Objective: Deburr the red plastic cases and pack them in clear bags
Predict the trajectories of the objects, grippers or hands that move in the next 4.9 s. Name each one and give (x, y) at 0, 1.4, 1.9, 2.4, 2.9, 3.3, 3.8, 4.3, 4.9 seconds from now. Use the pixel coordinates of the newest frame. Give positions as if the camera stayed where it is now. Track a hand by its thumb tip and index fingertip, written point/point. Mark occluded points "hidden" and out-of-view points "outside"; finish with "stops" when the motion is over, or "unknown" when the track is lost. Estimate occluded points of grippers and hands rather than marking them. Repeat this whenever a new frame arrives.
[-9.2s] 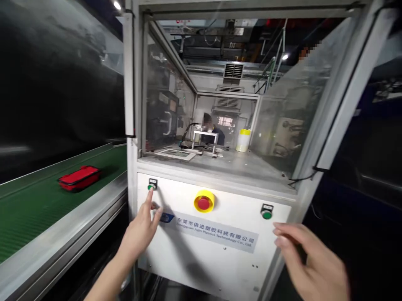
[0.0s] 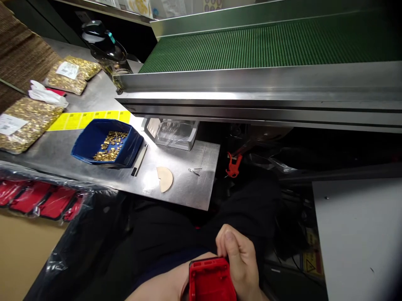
red plastic case with black trim: hidden hidden (191, 281) (197, 281) (201, 280) (205, 284) (206, 280) (203, 277) (204, 281)
metal nail clipper: (195, 171) (195, 171) (198, 172) (196, 249) (196, 253) (198, 251) (209, 191) (199, 244) (198, 249)
right hand: (226, 232)/(223, 260) (234, 203)/(233, 223) (197, 177)/(200, 175) (207, 251)/(201, 242) (203, 260)/(198, 258) (207, 257)/(201, 257) (209, 196)/(211, 190) (206, 251)/(199, 242) (202, 257)/(196, 244)

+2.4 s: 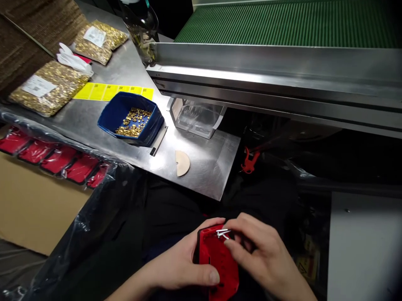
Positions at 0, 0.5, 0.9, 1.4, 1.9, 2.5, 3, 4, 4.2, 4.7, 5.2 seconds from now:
metal nail clipper: (224, 233) (221, 237) (223, 235) (229, 180) (225, 229) (223, 233) (221, 234) (220, 236) (219, 236) (231, 220) (224, 233)
left hand: (217, 283)/(225, 223) (225, 277)/(228, 222) (229, 275)/(231, 226) (220, 262)/(225, 223) (220, 256)/(230, 226) (228, 266)/(234, 235) (224, 264)/(231, 235) (221, 266)/(233, 233) (220, 266)/(232, 238) (220, 268)/(234, 238) (218, 268)/(226, 221)
right hand: (228, 237)/(222, 228) (223, 245)/(218, 241) (227, 243)/(220, 241) (227, 185)/(228, 180) (226, 237)/(219, 227) (222, 242)/(215, 229) (223, 240)/(214, 231) (224, 245)/(217, 237) (225, 244)/(217, 237) (233, 228)/(230, 221) (227, 245)/(223, 236)

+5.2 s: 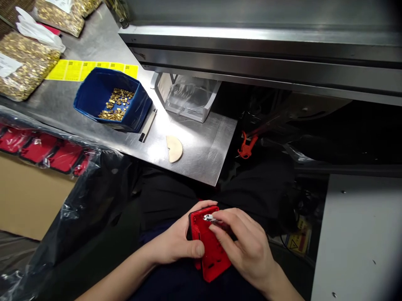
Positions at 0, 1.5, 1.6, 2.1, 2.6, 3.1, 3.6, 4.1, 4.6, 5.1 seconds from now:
red plastic case with black trim: (210, 244) (211, 248) (209, 245) (188, 210) (194, 207) (193, 208) (196, 204) (199, 213) (201, 217) (203, 219)
metal nail clipper: (211, 218) (214, 169) (209, 156) (202, 151) stops
left hand: (204, 253)/(217, 205) (200, 255)/(219, 209) (194, 247)/(217, 207) (185, 208)/(191, 182) (193, 182)/(199, 180) (187, 176)/(199, 184) (185, 177)/(199, 176) (191, 187)/(205, 188) (198, 214)/(211, 199) (191, 197)/(215, 198)
right hand: (217, 229)/(212, 220) (213, 170)/(214, 166) (205, 159)/(207, 155) (217, 179)/(212, 179) (198, 230)/(197, 229) (198, 234)/(196, 234) (201, 229)/(197, 229) (203, 210)/(200, 218) (198, 215)/(194, 219) (202, 213)/(198, 219)

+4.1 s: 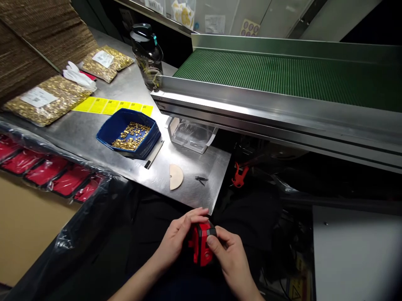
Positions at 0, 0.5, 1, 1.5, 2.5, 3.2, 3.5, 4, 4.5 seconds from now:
red plastic case with black trim: (202, 242) (204, 246) (207, 248) (206, 260) (201, 234) (199, 233) (202, 232) (200, 241) (201, 236)
left hand: (195, 215)/(207, 216) (203, 242)/(214, 228) (196, 225)/(217, 226) (204, 242)/(218, 239) (198, 229)/(200, 209) (194, 218)/(201, 216) (204, 234)/(205, 209) (201, 223)/(208, 218) (195, 218)/(203, 210)
right hand: (207, 238)/(203, 248) (203, 243)/(197, 248) (205, 242)/(200, 249) (215, 241)/(206, 262) (202, 246)/(197, 252) (199, 240)/(197, 250) (208, 221)/(202, 234) (213, 217)/(199, 231) (206, 230)/(200, 241)

